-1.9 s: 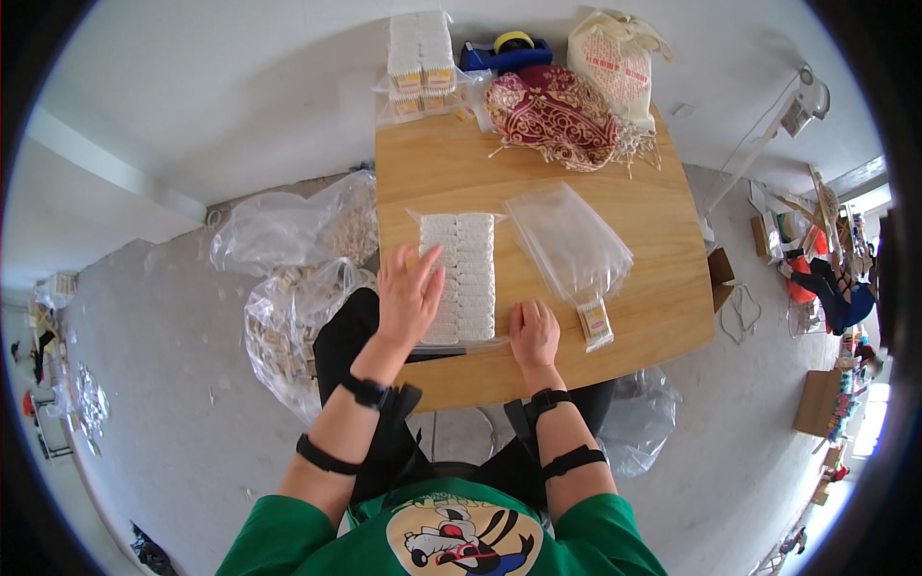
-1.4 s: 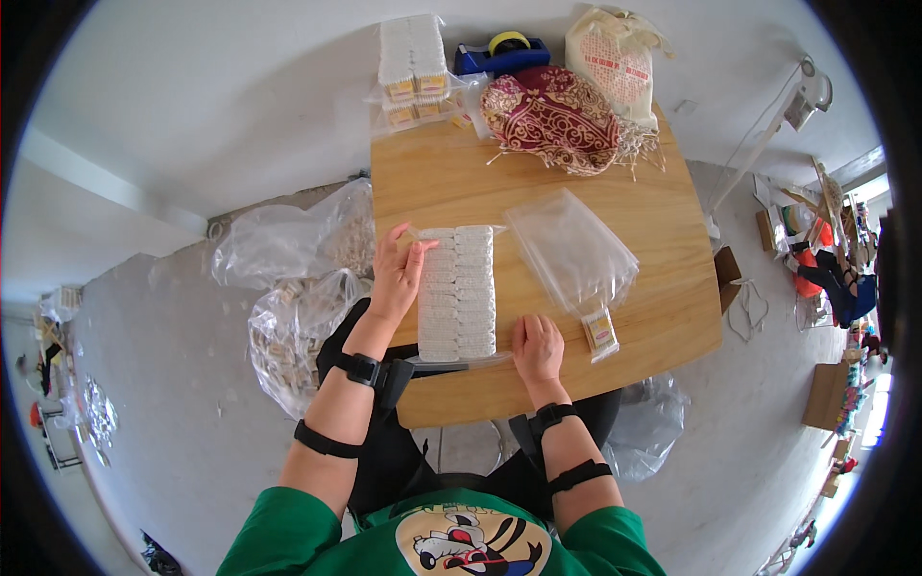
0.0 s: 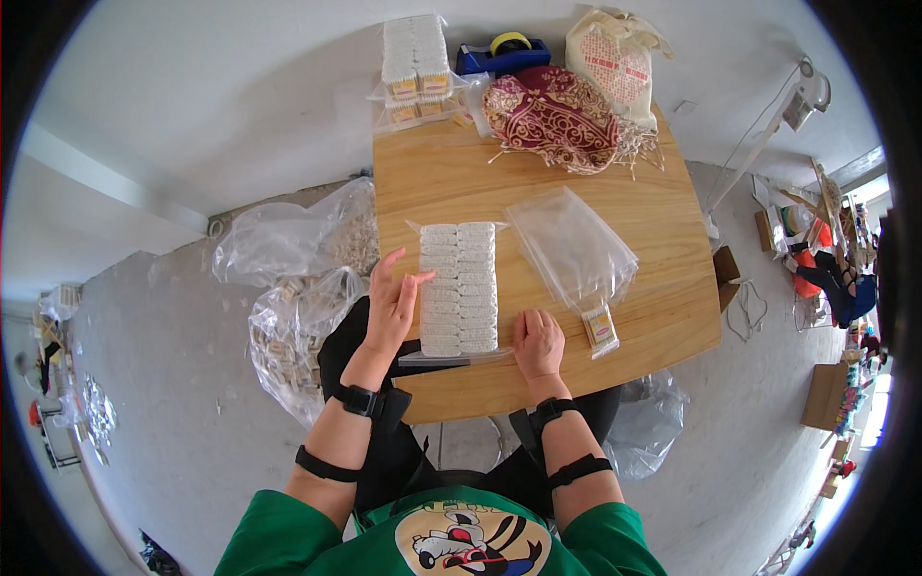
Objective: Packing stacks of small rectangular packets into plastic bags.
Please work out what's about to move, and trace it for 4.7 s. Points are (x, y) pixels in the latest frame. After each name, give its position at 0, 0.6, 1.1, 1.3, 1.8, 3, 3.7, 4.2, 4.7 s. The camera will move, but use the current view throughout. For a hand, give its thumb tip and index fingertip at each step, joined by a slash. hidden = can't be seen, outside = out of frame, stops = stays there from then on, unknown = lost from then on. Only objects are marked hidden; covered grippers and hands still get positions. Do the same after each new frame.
left hand: (414, 277)/(432, 277) (413, 298)/(430, 299) (414, 310)/(430, 307) (415, 321)/(435, 316) (416, 330)/(432, 327) (470, 351)/(476, 338) (478, 327)/(476, 311) (482, 307)/(479, 295) (477, 296)/(471, 278)

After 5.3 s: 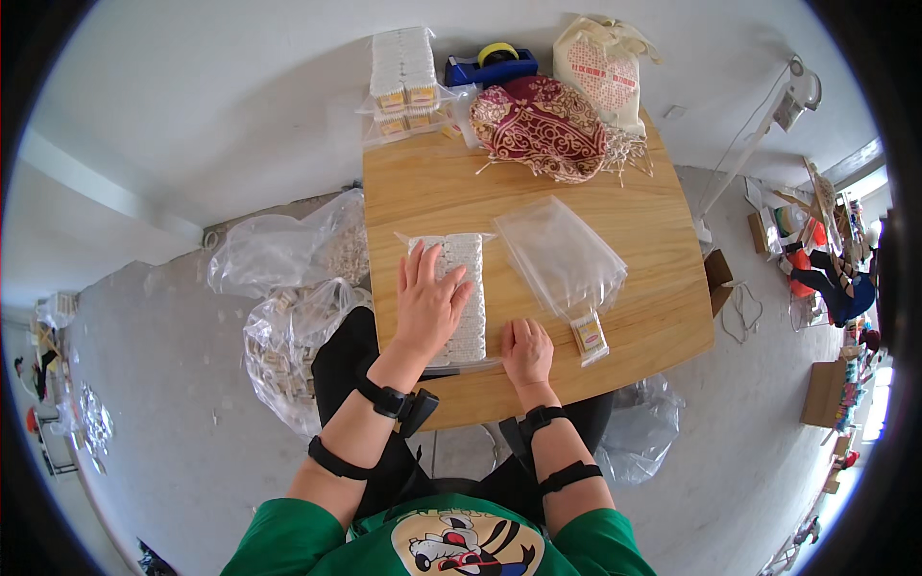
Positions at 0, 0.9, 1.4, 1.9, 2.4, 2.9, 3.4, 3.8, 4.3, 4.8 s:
left hand: (468, 286)/(461, 268) (443, 261)/(446, 251) (422, 375)/(427, 364) (429, 353)/(429, 343) (431, 336)/(430, 324) (429, 321)/(426, 310) (432, 302)/(429, 289) (431, 287)/(428, 275) (430, 285)/(428, 273) (426, 281)/(424, 266)

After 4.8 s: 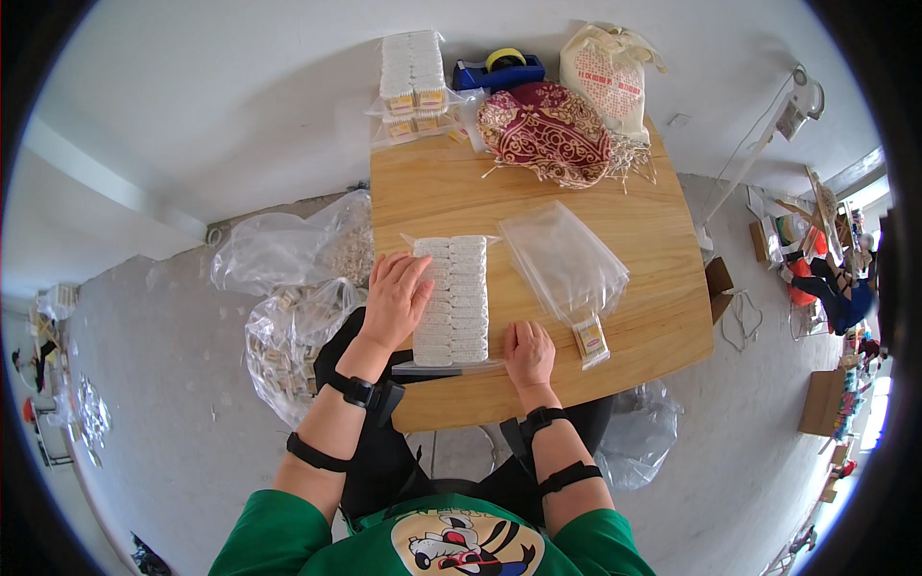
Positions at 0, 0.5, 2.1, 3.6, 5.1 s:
left hand: (431, 281)/(430, 266) (422, 291)/(412, 264) (448, 261)/(437, 230) (396, 277)/(408, 271) (468, 273)/(453, 241)
right hand: (512, 325)/(517, 334) (514, 325)/(518, 333) (456, 261)/(469, 229) (507, 274)/(493, 280) (456, 289)/(460, 247)

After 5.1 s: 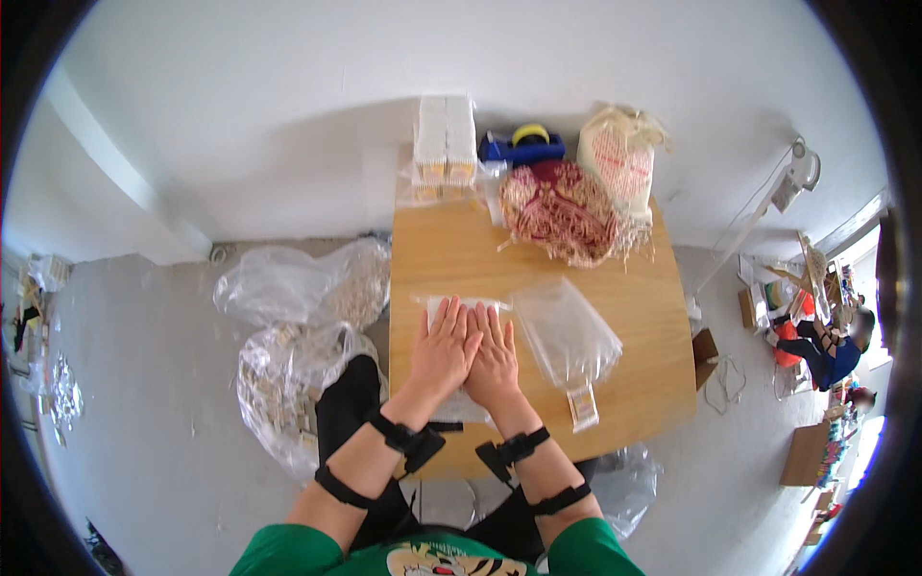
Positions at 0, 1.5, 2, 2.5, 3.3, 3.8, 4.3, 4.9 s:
clear bag filled with rows of white packets: (462, 356) (456, 463) (417, 328) (453, 166) (454, 114) (448, 104) stops
left hand: (476, 336)/(464, 304) (368, 387)/(425, 385) (385, 344)/(382, 298) (427, 230)/(367, 153) (431, 105)/(425, 100) (441, 158)/(437, 111) (435, 154)/(446, 103) (387, 435)/(380, 409)
right hand: (463, 349)/(470, 311) (491, 479)/(475, 504) (504, 388)/(513, 366) (495, 356)/(503, 335) (496, 360)/(504, 341) (496, 364)/(500, 344) (495, 356)/(500, 336) (551, 328)/(550, 327)

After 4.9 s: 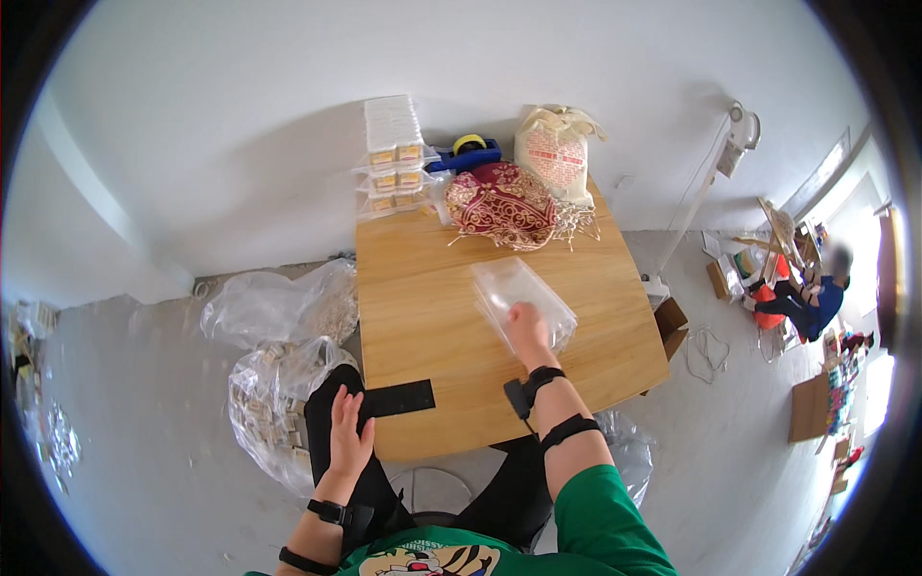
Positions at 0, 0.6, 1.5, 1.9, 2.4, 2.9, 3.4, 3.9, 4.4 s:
empty clear plastic bag: (521, 300) (496, 317) (451, 417) (440, 414) (440, 398) (440, 392) (425, 385) (418, 412) (451, 380)
left hand: (370, 421)/(361, 394) (448, 414)/(451, 400) (457, 471)/(445, 471) (442, 464)/(434, 464) (429, 445)/(428, 450) (421, 438)/(417, 440) (428, 434)/(425, 432) (373, 394)/(369, 389) (410, 406)/(398, 398)
right hand: (513, 313)/(513, 312) (505, 396)/(505, 395) (456, 455)/(453, 456) (446, 448)/(441, 451) (437, 431)/(433, 435) (428, 434)/(431, 434) (436, 415)/(447, 393) (454, 418)/(456, 414) (470, 399)/(481, 382)

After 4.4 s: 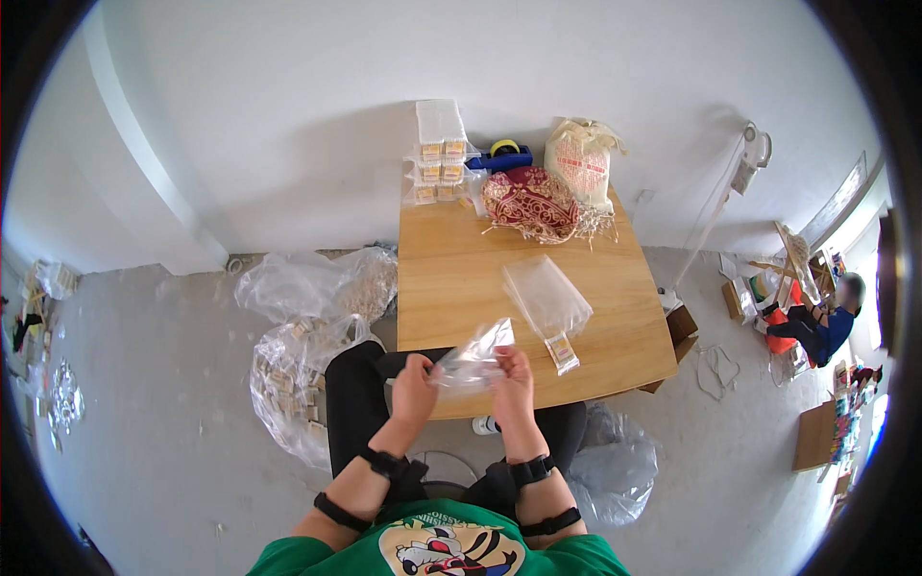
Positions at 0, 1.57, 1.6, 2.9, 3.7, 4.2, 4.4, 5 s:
empty clear plastic bag: (473, 360) (449, 373) (452, 369) (474, 351) stops
small rectangular packet with yellow label: (562, 351) (562, 351) (562, 351) (551, 339) (511, 312) stops
large clear sack of small packets: (298, 384) (298, 384) (298, 384) (298, 384) (298, 384) (298, 384) (302, 376) (263, 356)
left hand: (435, 372)/(425, 363) (428, 360)/(421, 349) (431, 362)/(424, 349) (461, 359)/(459, 343) (323, 459)/(326, 462) (390, 460)/(374, 443) (370, 427)/(366, 428) (292, 364)/(291, 360)
right hand: (491, 367)/(502, 352) (474, 383)/(470, 368) (476, 380)/(469, 366) (545, 348)/(550, 339) (559, 327)/(565, 321) (570, 347)/(569, 346) (569, 346)/(565, 347) (550, 346)/(551, 344)

